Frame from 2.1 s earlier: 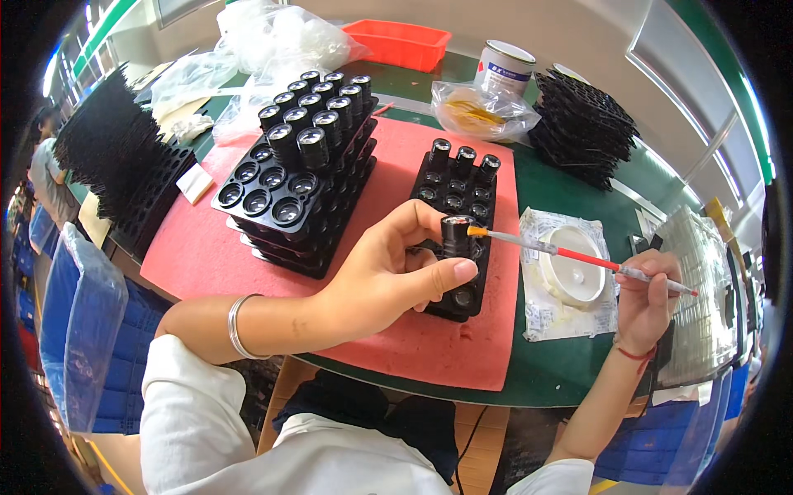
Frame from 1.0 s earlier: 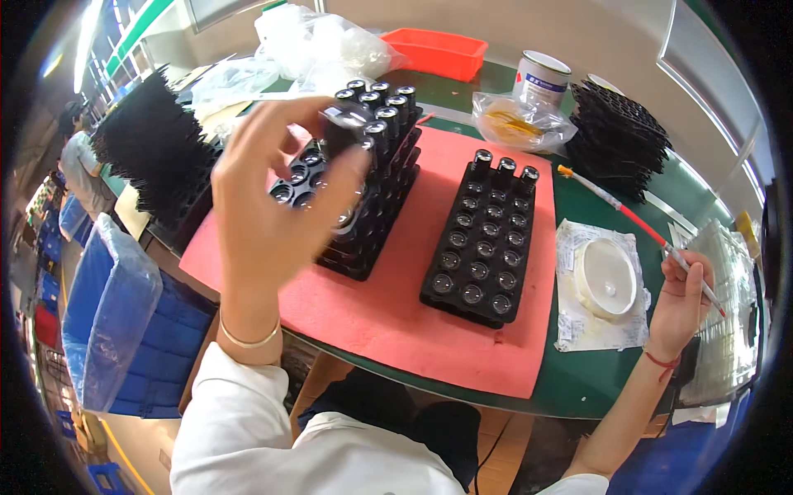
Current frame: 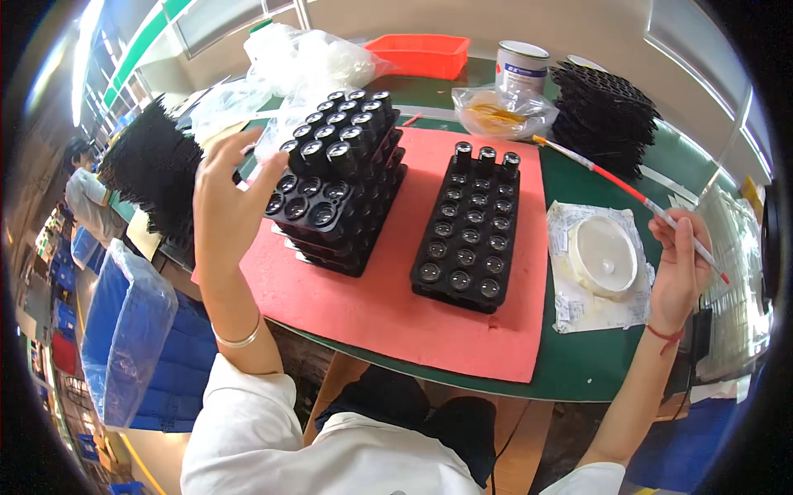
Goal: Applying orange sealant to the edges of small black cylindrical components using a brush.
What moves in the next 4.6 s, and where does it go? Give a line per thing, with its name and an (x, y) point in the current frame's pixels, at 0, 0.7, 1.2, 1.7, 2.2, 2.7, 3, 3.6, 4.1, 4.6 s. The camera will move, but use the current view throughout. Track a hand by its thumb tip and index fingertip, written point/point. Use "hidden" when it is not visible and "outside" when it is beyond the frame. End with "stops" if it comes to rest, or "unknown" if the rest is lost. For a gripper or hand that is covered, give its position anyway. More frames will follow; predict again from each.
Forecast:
red and silver paintbrush: (634, 194) (651, 208) (695, 246) (695, 279) (684, 263) (677, 250) (668, 231) (656, 203) (657, 205) (624, 229)
black cylindrical lens component: (462, 156) (485, 264) (495, 346) (474, 366) (476, 364) (479, 364) (476, 351) (454, 246) (444, 228) (451, 212)
left hand: (284, 157)/(263, 133) (460, 161)/(452, 141) (481, 348)/(499, 328) (456, 362)/(488, 354) (454, 369)/(488, 349) (458, 364)/(492, 350) (464, 360)/(484, 327) (457, 273)/(456, 232) (451, 248)/(448, 214) (455, 232)/(458, 209)
right hand: (688, 222)/(675, 211) (670, 217)/(664, 208) (705, 224)/(695, 228) (717, 250)/(695, 265) (705, 233)/(688, 240) (705, 223)/(684, 233) (725, 227)/(700, 232) (717, 221)/(699, 215) (722, 227)/(703, 220) (705, 235)/(688, 233)

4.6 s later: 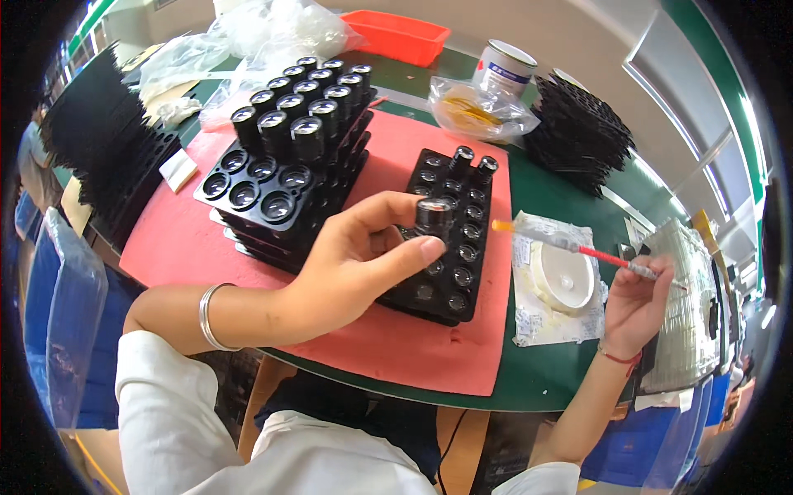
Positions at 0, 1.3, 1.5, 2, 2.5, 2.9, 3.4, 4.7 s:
red and silver paintbrush: (595, 254) (579, 258) (584, 247) (606, 232) (606, 234) (608, 231) (617, 220) (587, 259)
black cylindrical lens component: (432, 219) (450, 239) (448, 248) (262, 140) (291, 155) (292, 162) stops
black cylindrical lens component: (461, 162) (461, 162) (461, 162) (461, 162) (461, 162) (461, 162) (461, 162) (464, 215)
left hand: (437, 244)/(439, 216) (439, 266)/(448, 239) (434, 275)/(446, 245) (271, 172)/(246, 139) (285, 175)/(261, 154) (283, 181)/(251, 153) (467, 200)/(466, 164) (458, 247)/(461, 202)
right hand: (674, 273)/(657, 269) (663, 272)/(643, 267) (667, 266)/(649, 262) (673, 267)/(657, 256) (672, 266)/(657, 256) (674, 266)/(660, 254) (672, 257)/(658, 246) (665, 278)/(647, 274)

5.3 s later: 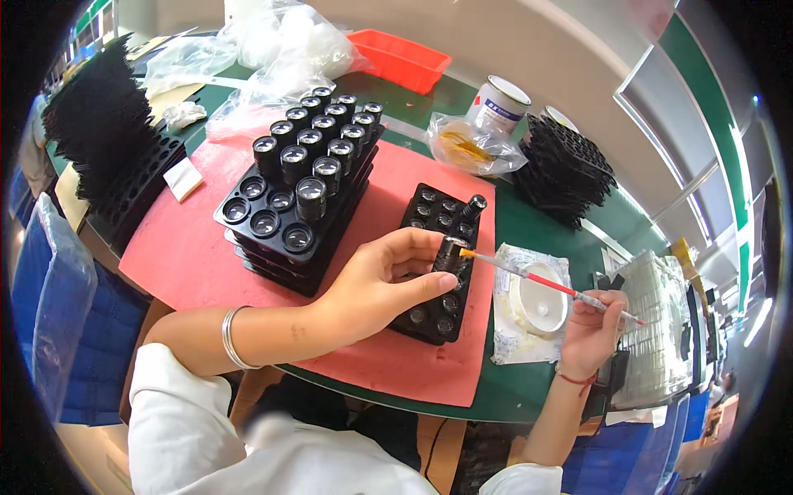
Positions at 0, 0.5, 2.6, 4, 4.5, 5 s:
red and silver paintbrush: (558, 287) (559, 275) (559, 285) (550, 306) (546, 297) (563, 276)
black cylindrical lens component: (451, 257) (455, 254) (452, 252) (438, 253) (441, 264) (445, 280)
left hand: (449, 282)/(449, 250) (448, 275)/(459, 247) (447, 270)/(453, 248) (443, 282)/(432, 245) (443, 292)/(436, 252) (442, 307)/(443, 269)
right hand: (624, 305)/(606, 300) (618, 296)/(602, 291) (612, 307)/(613, 297) (628, 322)/(608, 309) (623, 304)/(602, 299) (626, 290)/(611, 287)

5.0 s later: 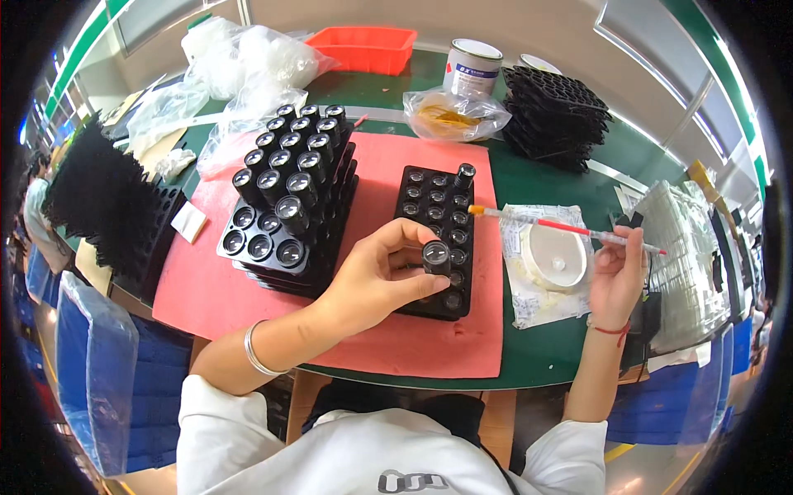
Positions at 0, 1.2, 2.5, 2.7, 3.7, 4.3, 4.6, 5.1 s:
red and silver paintbrush: (570, 228) (577, 219) (602, 175) (609, 165) (609, 188) (609, 183) (587, 216) (567, 239)
black cylindrical lens component: (436, 259) (252, 210) (262, 211) stops
black cylindrical lens component: (465, 177) (465, 177) (465, 177) (462, 174) (451, 166) (481, 213) (453, 213) (450, 209)
left hand: (441, 285)/(434, 249) (253, 224)/(239, 201) (484, 277)/(479, 205) (487, 221)/(459, 155) (457, 180)/(447, 143) (486, 227)/(485, 196) (454, 225)/(448, 213) (455, 228)/(444, 216)
right hand: (638, 232)/(622, 231) (631, 221)/(616, 219) (629, 203)/(619, 191) (631, 204)/(622, 192) (643, 217)/(632, 212) (647, 220)/(637, 211) (644, 235)/(633, 228) (637, 252)/(622, 247)

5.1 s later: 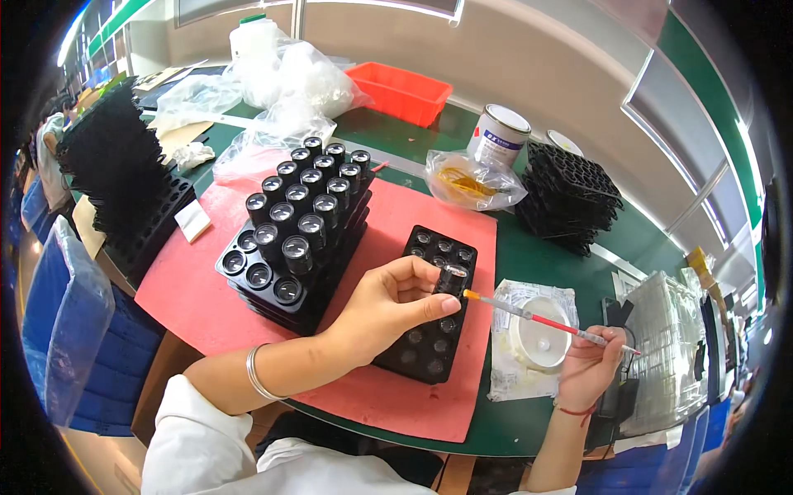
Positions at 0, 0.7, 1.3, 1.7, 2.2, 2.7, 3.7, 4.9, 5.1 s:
red and silver paintbrush: (555, 324) (553, 319) (568, 307) (557, 316) (552, 321) (565, 306) (588, 276) (606, 287) (610, 294)
black cylindrical lens component: (450, 283) (449, 285) (458, 289) (449, 284) (448, 281) (454, 290) (234, 224) (244, 233) (244, 233)
left hand: (451, 303)/(442, 288) (453, 302)/(441, 290) (450, 299)/(460, 290) (449, 297)/(443, 287) (448, 293)/(440, 286) (448, 301)/(454, 285) (236, 243)/(224, 225) (409, 367)/(414, 300) (462, 341)/(445, 259)
right hand: (621, 344)/(606, 337) (619, 341)/(603, 334) (623, 330)/(609, 324) (617, 342)/(615, 328) (602, 344)/(606, 329) (611, 328)/(612, 316) (623, 303)/(622, 290) stops

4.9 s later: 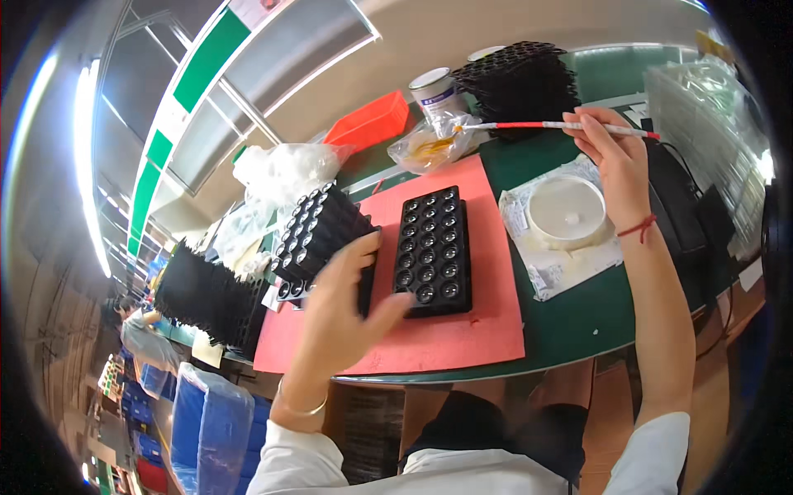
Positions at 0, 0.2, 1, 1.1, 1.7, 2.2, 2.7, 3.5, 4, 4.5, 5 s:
red and silver paintbrush: (560, 125) (570, 128) (651, 102) (650, 97) (630, 102) (581, 115) (542, 170) (545, 236) (530, 220) (522, 222) (530, 215)
black perforated plastic tray: (431, 249) (441, 248) (474, 85) (478, 64) (510, 64) stops
black cylindrical lens component: (405, 301) (405, 301) (405, 301) (405, 301) (405, 301) (405, 301) (398, 300) (405, 278) (400, 273) stops
left hand: (401, 295)/(371, 243) (468, 262)/(418, 211) (495, 100)/(466, 50) (498, 79)/(479, 33) (499, 90)/(502, 54) (405, 317)/(388, 291) (406, 311)/(392, 295) (401, 296)/(407, 285) (398, 285)/(404, 284) (402, 286)/(406, 283) (394, 281)/(405, 280)
right hand: (594, 121)/(583, 113) (589, 123)/(580, 117) (644, 105)/(651, 92) (641, 103)/(646, 89) (626, 106)/(626, 98) (629, 106)/(610, 110) (600, 122)/(587, 139) (593, 156)/(575, 188) (581, 163)/(571, 184) (570, 167)/(566, 183) (574, 158)/(572, 177)

